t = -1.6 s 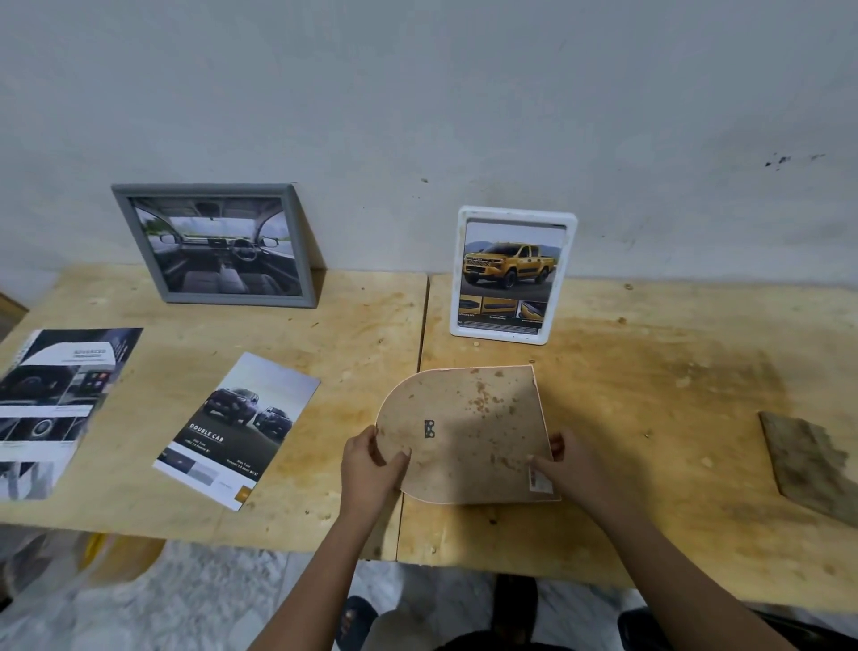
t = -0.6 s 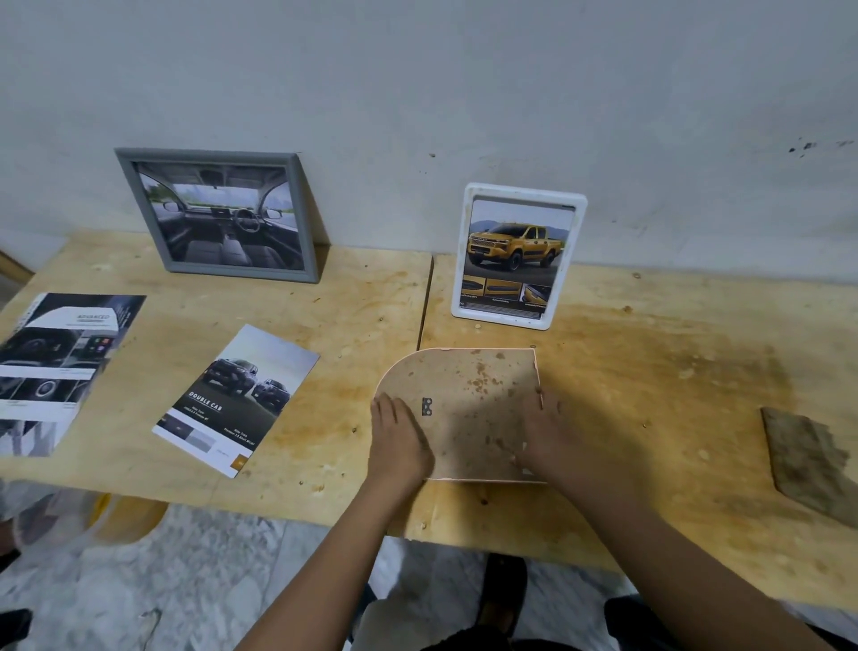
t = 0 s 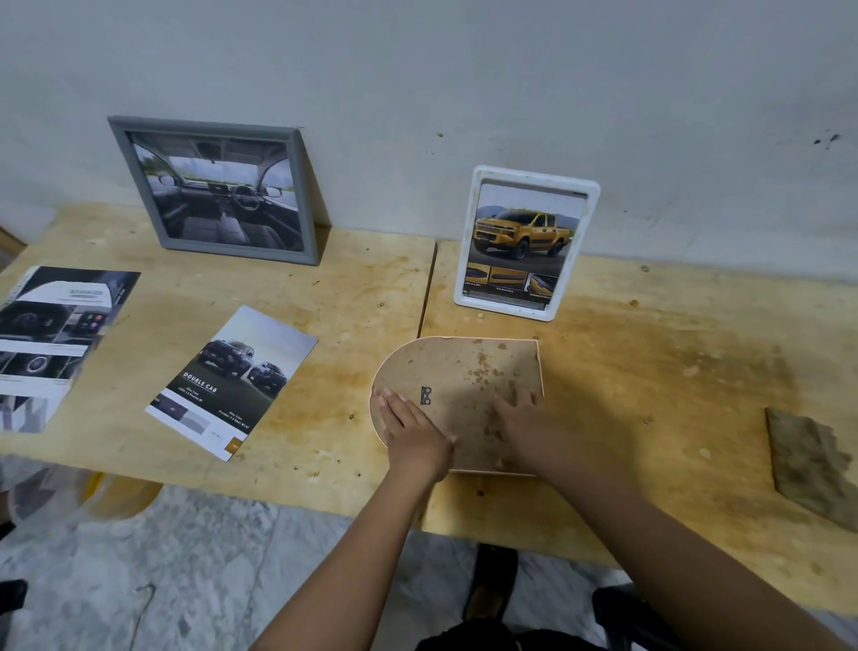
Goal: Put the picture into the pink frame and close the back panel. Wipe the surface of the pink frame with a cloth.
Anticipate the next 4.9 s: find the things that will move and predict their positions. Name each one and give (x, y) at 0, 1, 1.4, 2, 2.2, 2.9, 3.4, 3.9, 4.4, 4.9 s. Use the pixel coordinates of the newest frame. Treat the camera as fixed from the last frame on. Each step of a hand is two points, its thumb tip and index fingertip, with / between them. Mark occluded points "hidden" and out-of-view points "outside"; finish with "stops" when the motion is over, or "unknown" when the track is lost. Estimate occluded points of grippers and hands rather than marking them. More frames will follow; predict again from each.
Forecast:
pink arched picture frame: (460, 405) (469, 406) (474, 410) (514, 352) (525, 340) (516, 405) stops
brown cloth: (811, 464) (811, 464) (811, 464) (811, 464) (811, 464) (811, 464) (811, 464) (804, 459) (687, 426) (631, 389)
left hand: (453, 427)/(396, 393) (400, 387)/(372, 379) (389, 386)/(390, 398) (409, 342)/(406, 334) (407, 344)/(411, 341) (424, 425)/(423, 405) (502, 468)/(426, 401) (504, 479)/(427, 403) stops
right hand: (497, 455)/(491, 387) (525, 422)/(547, 375) (524, 409)/(537, 383) (608, 344)/(607, 338) (632, 352)/(626, 359) (608, 427)/(601, 409) (731, 453)/(754, 432) (768, 474)/(793, 477) (685, 431)/(676, 448) (674, 370)/(628, 368)

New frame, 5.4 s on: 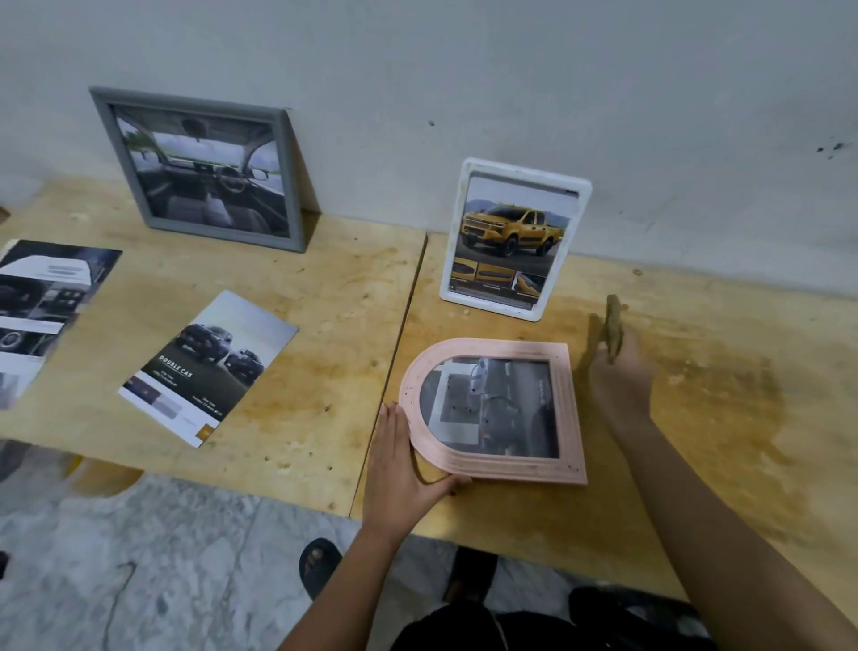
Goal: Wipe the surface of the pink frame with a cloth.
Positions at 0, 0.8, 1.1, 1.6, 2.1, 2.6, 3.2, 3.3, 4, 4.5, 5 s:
brown cloth: (613, 326) (524, 337) (474, 335) (421, 353) (406, 377) (405, 424) (403, 427) (408, 424) (465, 448) (552, 459) (593, 465)
left hand: (470, 472)/(397, 401) (468, 467)/(399, 397) (467, 465)/(400, 396) (464, 465)/(396, 396) (462, 464)/(388, 399) (460, 464)/(398, 403) (390, 389)/(403, 374) (399, 384)/(407, 366) (401, 378)/(405, 358) (398, 384)/(405, 363) (396, 385)/(402, 366)
right hand: (609, 341)/(605, 330) (518, 357)/(519, 332) (475, 356)/(471, 347) (438, 369)/(432, 368) (429, 393)/(420, 391) (414, 437)/(422, 437) (413, 445)/(393, 415) (415, 444)/(396, 419) (472, 475)/(445, 467) (554, 488)/(527, 474) (608, 467)/(587, 455)

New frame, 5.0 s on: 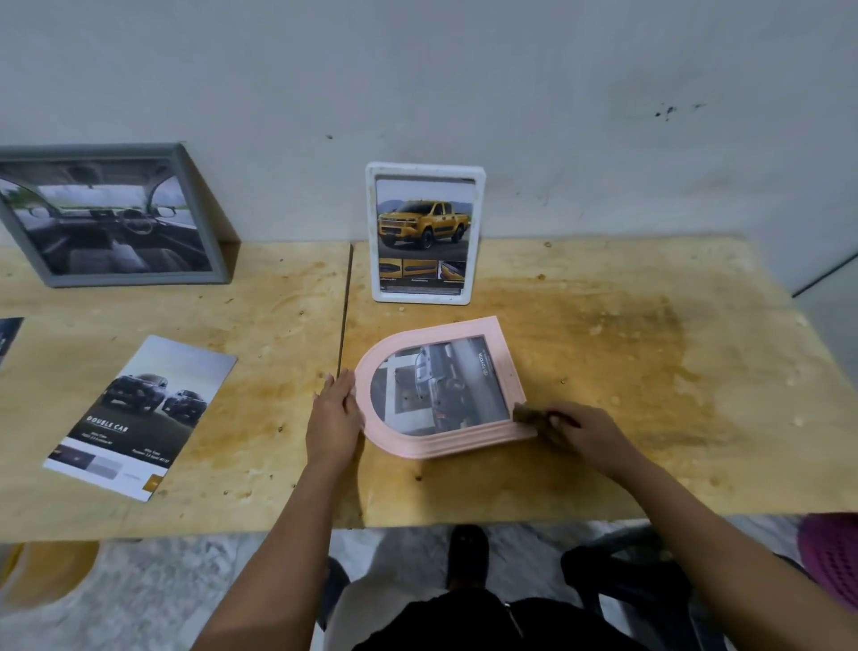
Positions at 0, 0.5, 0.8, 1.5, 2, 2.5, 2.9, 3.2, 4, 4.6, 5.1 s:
brown cloth: (540, 419) (521, 422) (519, 421) (496, 379) (487, 342) (462, 311) (378, 359) (367, 374) (481, 334) (461, 367) (420, 373)
left hand: (349, 389)/(352, 370) (364, 414)/(344, 394) (366, 417)/(343, 394) (370, 417)/(351, 393) (371, 417)/(354, 391) (369, 414)/(350, 389) (367, 417)/(348, 390) (367, 417)/(348, 389) (368, 413)/(348, 389) (395, 415)/(350, 387) (393, 414)/(351, 387)
right hand: (554, 418)/(535, 412) (520, 442)/(514, 430) (513, 443)/(513, 431) (508, 392)/(499, 379) (499, 348)/(493, 343) (471, 311)/(463, 316) (390, 351)/(386, 359) (379, 364)/(384, 375) (488, 307)/(478, 315) (444, 375)/(450, 347) (403, 383)/(404, 352)

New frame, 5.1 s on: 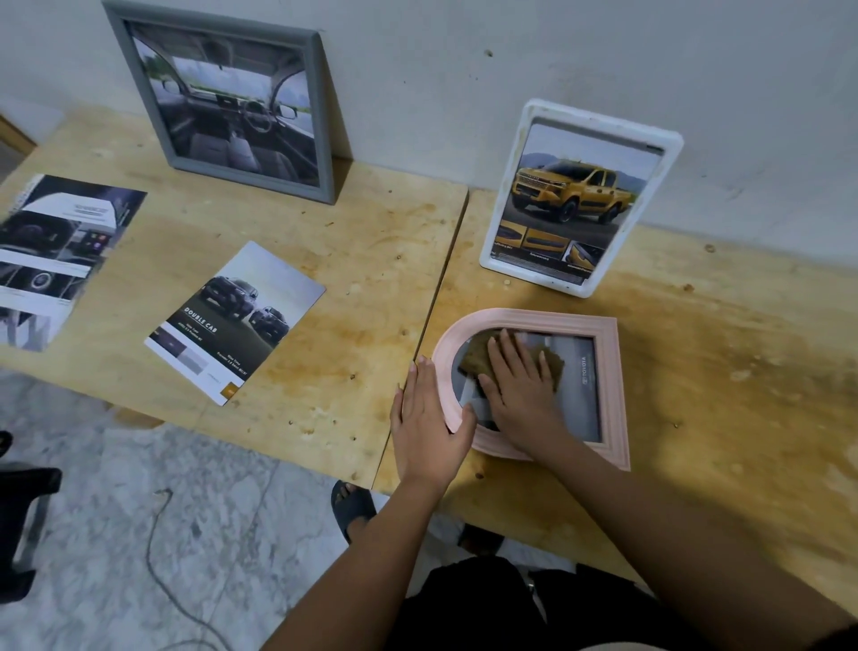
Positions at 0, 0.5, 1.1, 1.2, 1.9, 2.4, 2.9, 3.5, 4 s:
pink arched picture frame: (530, 387) (528, 391) (526, 391) (525, 391) (527, 391) (524, 392) (485, 368) (377, 208) (402, 158)
brown cloth: (503, 361) (496, 388) (544, 398) (552, 398) (686, 394) (704, 418) stops
left hand: (464, 402)/(427, 358) (459, 405)/(425, 357) (463, 405)/(428, 358) (464, 406)/(428, 359) (465, 404)/(426, 360) (453, 408)/(443, 370) (398, 336)/(409, 326) (301, 86)/(319, 97) (364, 34)/(371, 34)
right hand: (485, 373)/(493, 335) (503, 408)/(477, 386) (555, 432)/(526, 410) (563, 435)/(538, 409) (678, 427)/(698, 387) (605, 428)/(613, 391) (543, 416)/(574, 374) (430, 286)/(433, 268) (418, 235)/(441, 231)

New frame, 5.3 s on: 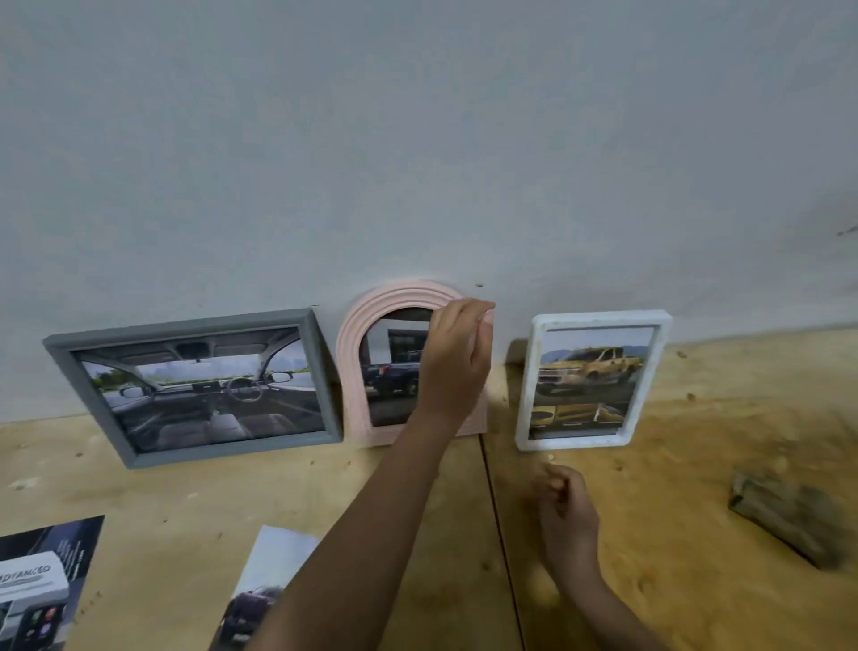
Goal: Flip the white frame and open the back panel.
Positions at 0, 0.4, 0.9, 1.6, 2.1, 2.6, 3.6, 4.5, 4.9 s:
white rectangular picture frame: (590, 381) (593, 382) (591, 398) (618, 468) (582, 531) (590, 536) (599, 534) (616, 550) (636, 589)
brown backing panel with stand: hidden hidden hidden (642, 472) (602, 536) (614, 544) (607, 543) (632, 559) (630, 554)
yellow truck picture with safety page on reverse: (590, 383) (593, 384) (595, 400) hidden hidden hidden hidden hidden hidden
left hand: (483, 315)/(488, 306) (551, 302)/(553, 316) (569, 320)/(573, 331) (570, 401)/(565, 391) (517, 473)/(517, 459) (570, 560)/(521, 506) (609, 623)/(532, 556) (612, 628)/(536, 557) (616, 633)/(545, 557)
right hand: (543, 482)/(541, 467) (662, 433)/(659, 406) (661, 447)/(649, 429) (717, 534)/(701, 525) (681, 600)/(670, 594) (666, 578)/(657, 578) (557, 517)/(522, 475) (544, 522)/(539, 494) (547, 499)/(544, 476)

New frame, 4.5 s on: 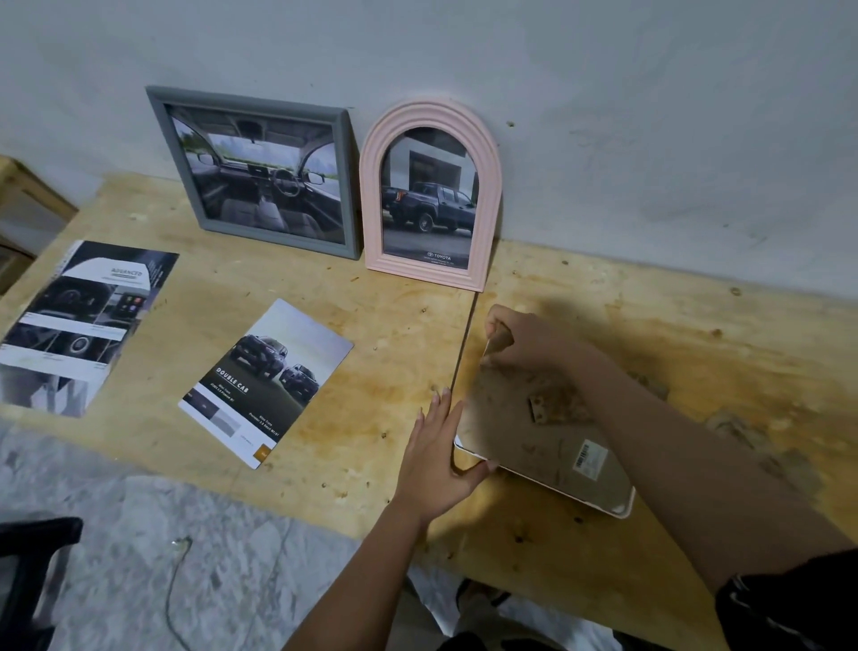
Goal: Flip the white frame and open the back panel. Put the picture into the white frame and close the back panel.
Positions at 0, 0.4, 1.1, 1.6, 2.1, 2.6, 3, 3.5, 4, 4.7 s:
white rectangular picture frame: (554, 428) (555, 466) (560, 442) (572, 441) (559, 435) (555, 433) (557, 434) (557, 436) (551, 434) (549, 454)
brown backing panel with stand: (554, 425) (558, 428) (623, 321) (700, 346) (678, 345) stops
yellow truck picture with safety page on reverse: hidden hidden (564, 438) (564, 438) (564, 438) (564, 438) (559, 434) (556, 435) (548, 434) (538, 366)
left hand: (502, 458)/(466, 390) (504, 462)/(474, 392) (499, 469)/(469, 398) (506, 469)/(481, 404) (495, 472)/(465, 407) (490, 468)/(463, 408) (494, 472)/(465, 409) (492, 472)/(465, 409) (490, 469)/(463, 408) (482, 386)/(430, 346)
right hand: (483, 362)/(489, 340) (498, 351)/(506, 334) (731, 340)/(715, 327) (763, 414)/(766, 407) (659, 395)/(686, 380) (560, 452)/(606, 377) (570, 445)/(611, 378) (570, 453)/(607, 381) (576, 446)/(612, 380) (573, 394)/(580, 337)

